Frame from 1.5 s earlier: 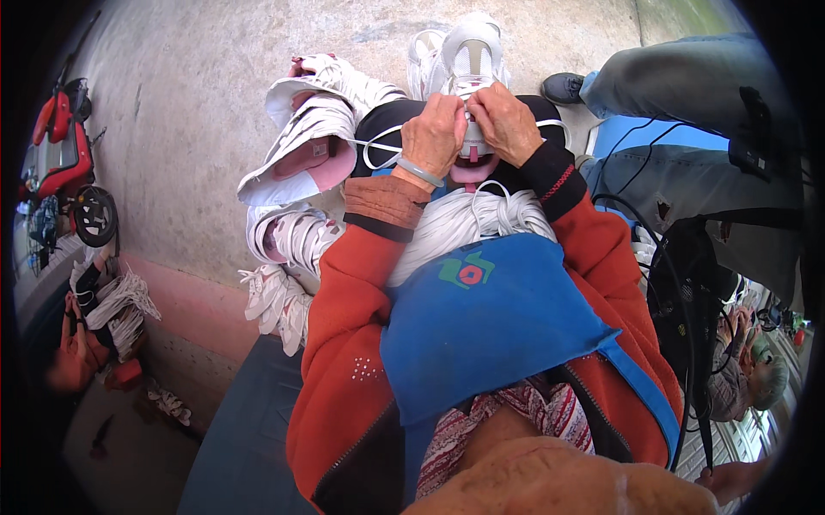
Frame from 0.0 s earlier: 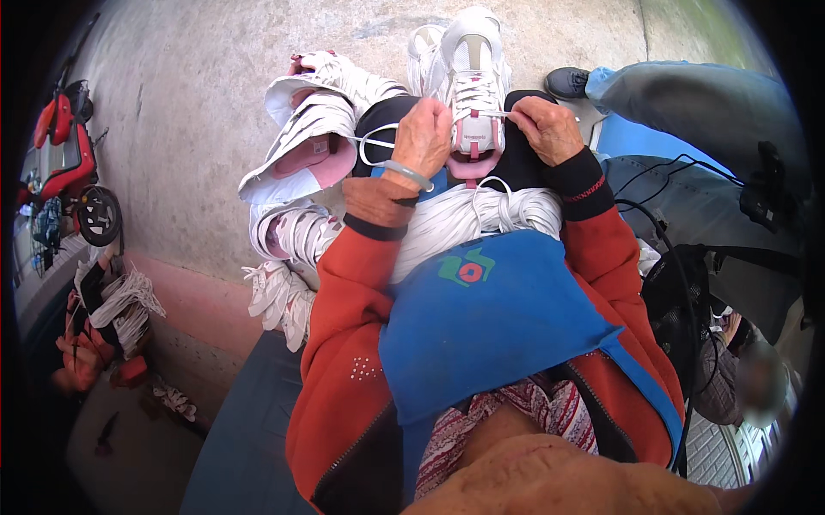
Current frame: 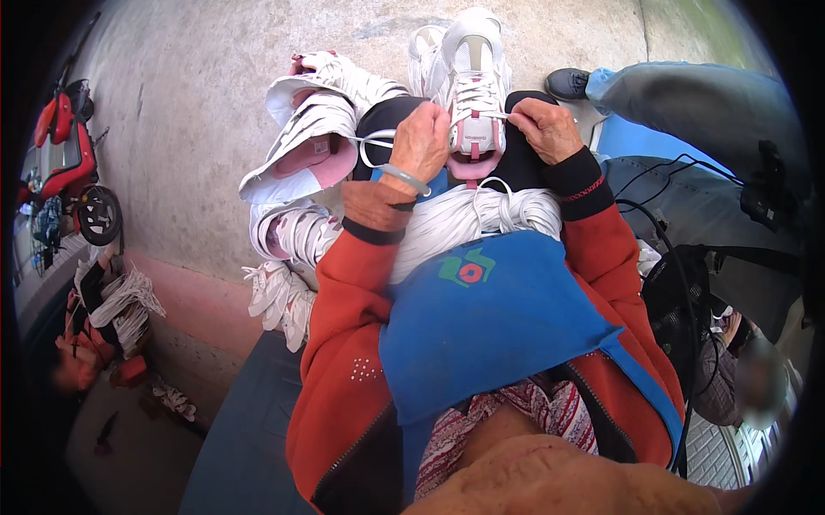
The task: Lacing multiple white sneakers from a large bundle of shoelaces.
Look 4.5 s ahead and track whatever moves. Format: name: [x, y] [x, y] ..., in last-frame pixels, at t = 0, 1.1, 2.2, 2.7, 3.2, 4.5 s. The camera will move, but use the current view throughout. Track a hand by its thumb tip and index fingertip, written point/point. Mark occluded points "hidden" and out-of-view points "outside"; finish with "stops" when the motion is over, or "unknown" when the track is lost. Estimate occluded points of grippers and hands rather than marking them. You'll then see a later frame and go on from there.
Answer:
left hand: [446, 114]/[440, 115] [437, 126]/[436, 122] [451, 112]/[447, 111] [463, 132]/[451, 111] [449, 122]/[450, 107] [457, 121]/[460, 112]
right hand: [516, 117]/[521, 116] [547, 145]/[540, 139] [517, 127]/[516, 121] [516, 122]/[515, 116] [512, 116]/[516, 118] [506, 111]/[511, 115]

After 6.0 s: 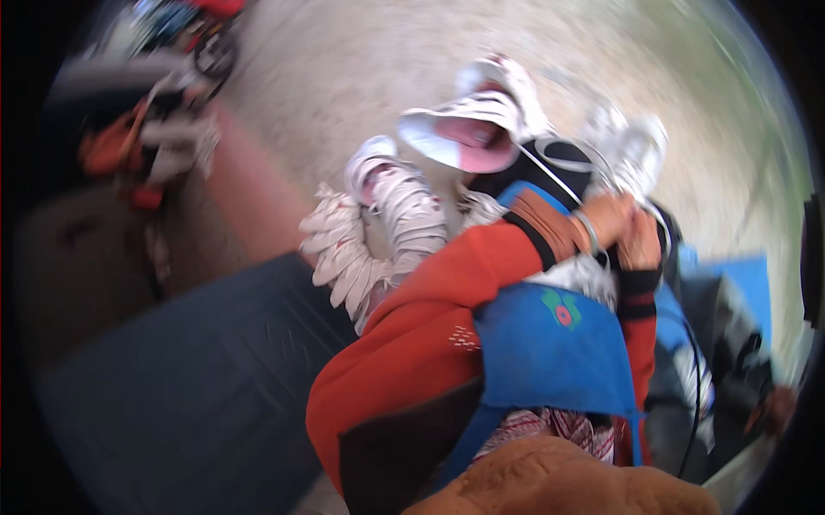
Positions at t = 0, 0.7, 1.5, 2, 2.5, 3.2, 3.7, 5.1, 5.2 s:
white shoelace: [627, 192] [623, 185] [607, 228] [596, 192] [603, 205] [578, 184] stops
left hand: [627, 218]/[625, 207] [647, 245]/[637, 247] [614, 224]/[617, 233] [552, 208]/[559, 219] [556, 252]/[550, 270] [537, 210]/[517, 219] [557, 228]/[535, 226] [552, 204]/[528, 206] [553, 203]/[528, 207]
right hand: [626, 217]/[631, 211] [665, 219]/[666, 207] [618, 305]/[612, 295] [537, 314]/[529, 291] [604, 244]/[602, 243] [555, 237]/[557, 236] [566, 269]/[569, 268] [571, 240]/[569, 243] [571, 239]/[567, 243]

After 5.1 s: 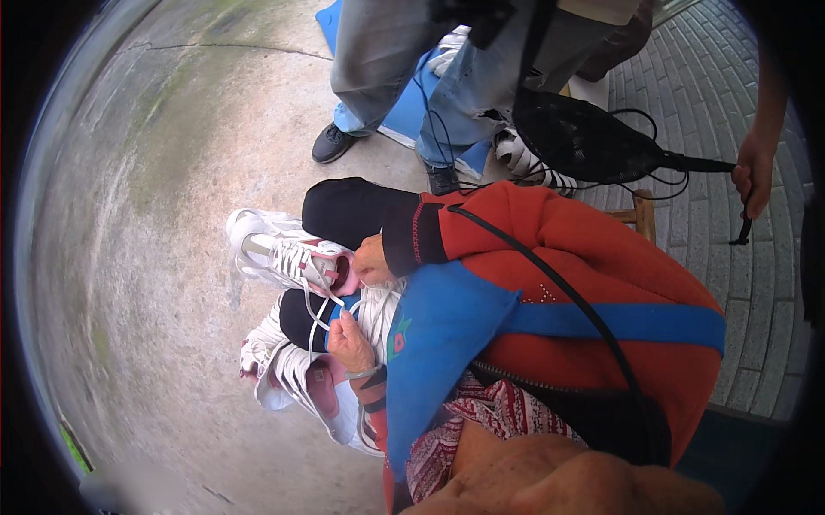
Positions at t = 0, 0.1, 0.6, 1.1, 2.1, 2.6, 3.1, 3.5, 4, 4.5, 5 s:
white and pink sneaker: [294, 259] [294, 259] [294, 259] [294, 259] [294, 259] [294, 259] [300, 260] [284, 260] [282, 266] [297, 272] [279, 283]
white shoelace: [313, 288] [315, 289] [328, 285] [329, 278] [336, 295] [331, 283] [329, 259] [318, 253] [324, 265] [321, 261] [316, 288]
left hand: [344, 312]/[356, 331] [343, 312]/[356, 330] [381, 320]/[396, 343] [394, 313]/[404, 335] [407, 345]/[426, 350] [408, 352]/[429, 349] [677, 320]/[673, 319] [694, 379]/[684, 376] [446, 404]/[446, 405] [350, 394]/[345, 383] [324, 271]/[317, 277]
right hand: [370, 279]/[374, 277] [369, 279]/[375, 279] [340, 300]/[351, 312] [327, 294]/[327, 305] [338, 298]/[346, 311] [326, 275]/[336, 293] [312, 238]/[312, 247] [319, 249]/[326, 260] [331, 264]/[344, 275] [325, 254]/[335, 267] [364, 292]/[361, 286]

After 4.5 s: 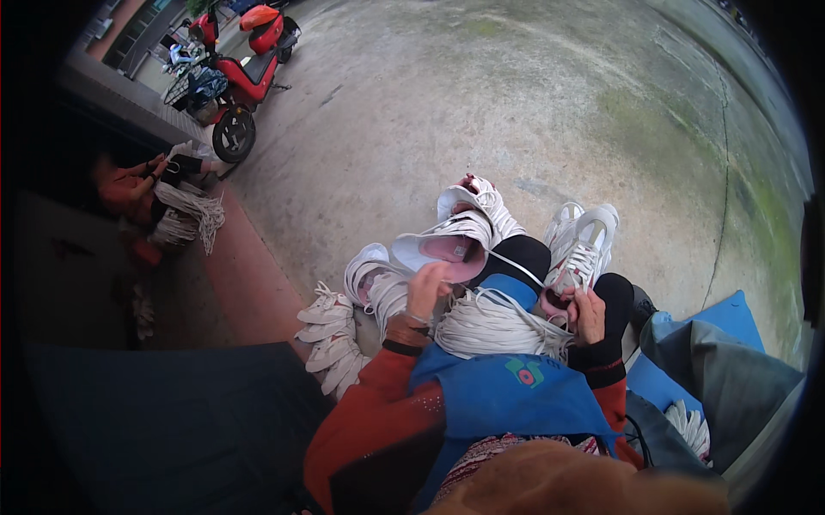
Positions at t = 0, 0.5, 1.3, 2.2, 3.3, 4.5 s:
white shoelace: [575, 281] [559, 272] [574, 288] [581, 268] stops
left hand: [441, 271]/[450, 269] [574, 284]/[562, 274] [578, 332]/[576, 347] [324, 203]/[333, 196] [554, 264]/[552, 262] [561, 275]/[558, 260]
right hand: [581, 286]/[566, 292] [550, 316]/[552, 313] [577, 287]/[557, 288] [641, 300]/[637, 310] [597, 301]/[599, 296] [591, 277]/[596, 280]

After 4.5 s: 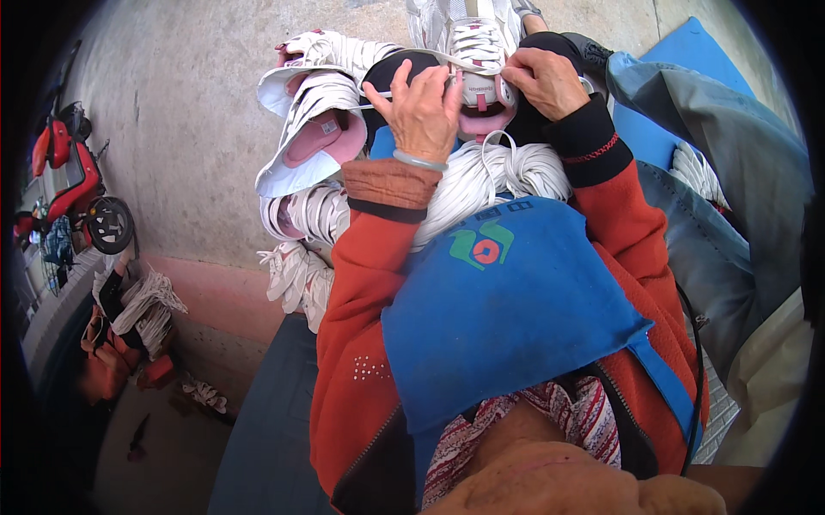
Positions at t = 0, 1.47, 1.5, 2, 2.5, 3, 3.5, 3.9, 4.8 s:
white shoelace: [478, 67] [468, 74] [463, 69] [482, 66] [492, 72] [491, 72] [481, 94] [467, 94] [479, 80]
left hand: [464, 87]/[449, 72] [487, 146]/[476, 140] [486, 146]/[475, 139] [445, 64]/[442, 54] [484, 73]/[468, 62] [495, 28]/[496, 28] [463, 104]/[468, 104] [448, 131]/[453, 112] [366, 90]/[387, 95]
right hand: [506, 71]/[516, 70] [487, 106]/[481, 106] [480, 107]/[474, 109] [452, 167]/[455, 172] [431, 201]/[437, 202] [431, 251]/[434, 252] [384, 234]/[384, 228] [464, 166]/[446, 157] [560, 71]/[553, 86]

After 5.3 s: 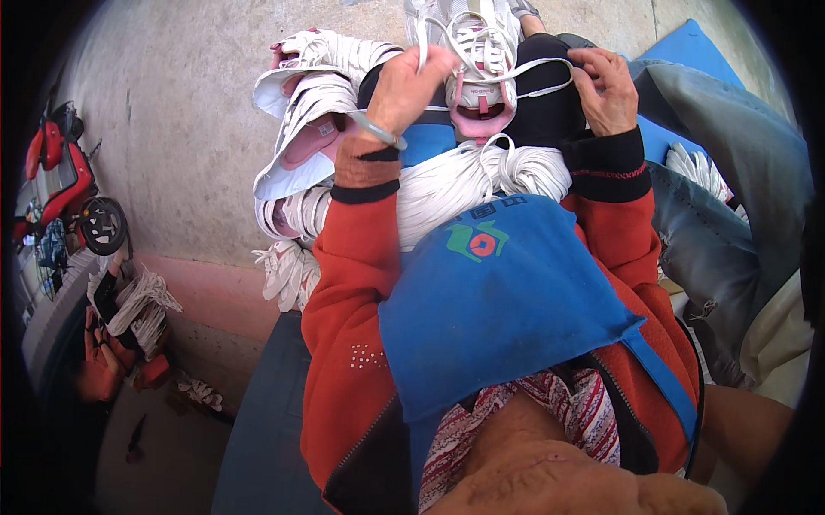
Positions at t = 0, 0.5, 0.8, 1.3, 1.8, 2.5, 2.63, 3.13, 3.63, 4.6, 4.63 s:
white shoelace: [485, 76] [484, 70] [482, 70] [482, 67] [482, 67] [477, 64] [477, 63] [475, 62] [473, 69] [487, 62] [486, 62]
left hand: [448, 55]/[454, 53] [452, 59]/[454, 68] [434, 71]/[440, 80] [444, 78]/[439, 69] [453, 75]/[446, 72] [466, 83]/[454, 73] [469, 89]/[454, 75] [464, 88]/[452, 74] [459, 88]/[453, 75] [465, 65]/[459, 57] [467, 60]/[461, 52]
right hand: [580, 69]/[575, 53] [533, 85]/[533, 78] [524, 80]/[526, 76] [518, 76]/[520, 73] [507, 87]/[517, 77] [512, 87]/[506, 76] [510, 86]/[510, 78] [463, 107]/[456, 93] [463, 113]/[458, 100] [481, 89]/[484, 93] [486, 92]/[488, 100]

